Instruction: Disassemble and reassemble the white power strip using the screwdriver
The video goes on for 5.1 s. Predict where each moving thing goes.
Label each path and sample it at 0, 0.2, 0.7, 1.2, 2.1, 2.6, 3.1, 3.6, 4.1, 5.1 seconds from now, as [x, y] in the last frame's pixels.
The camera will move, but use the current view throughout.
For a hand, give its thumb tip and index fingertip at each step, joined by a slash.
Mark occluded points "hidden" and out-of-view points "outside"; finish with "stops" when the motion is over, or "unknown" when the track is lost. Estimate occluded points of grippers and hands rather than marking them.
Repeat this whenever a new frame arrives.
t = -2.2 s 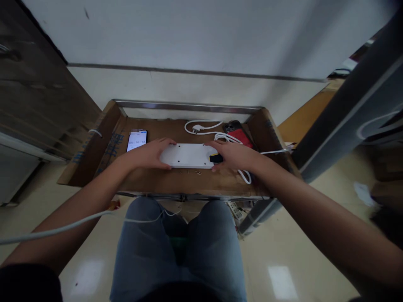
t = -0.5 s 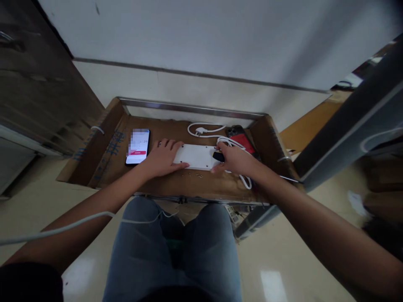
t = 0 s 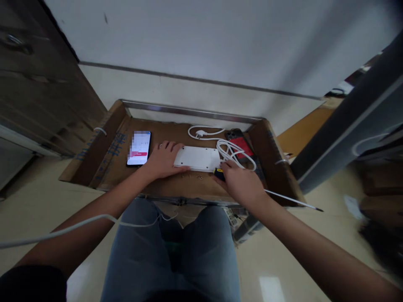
black and yellow screwdriver: [248, 185] [244, 191] [241, 195] [305, 132] [255, 121] [249, 121] [240, 118] [230, 114] [230, 116] [233, 117]
left hand: [190, 168]/[183, 147] [191, 171]/[183, 147] [205, 172]/[195, 145] [217, 172]/[213, 147] [216, 173]/[213, 151] [215, 173]/[213, 150] [213, 171]/[211, 148] [214, 170]/[212, 147] [213, 170]/[212, 148] [211, 171]/[213, 148]
right hand: [214, 177]/[223, 170] [214, 182]/[221, 175] [215, 182]/[216, 169] [300, 100]/[285, 109] [281, 93]/[269, 107] [270, 92]/[264, 110] unknown

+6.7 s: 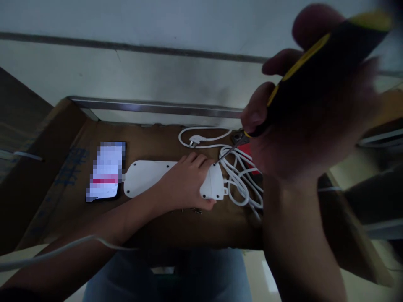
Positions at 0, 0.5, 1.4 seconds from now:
black and yellow screwdriver: [253, 130] [258, 128] [262, 130]

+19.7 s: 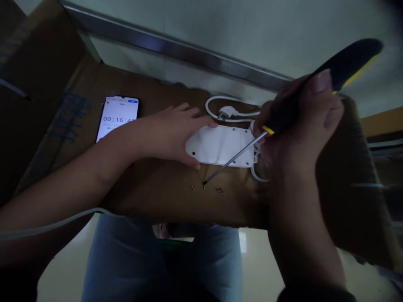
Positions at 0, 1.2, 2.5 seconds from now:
black and yellow screwdriver: [269, 129] [359, 111] [358, 111]
small metal screw: [204, 186] [233, 162] [226, 158]
left hand: [201, 165]/[217, 126] [199, 165]/[217, 126] [230, 171]/[229, 144]
right hand: [325, 67]/[284, 105] outside/[395, 81] outside

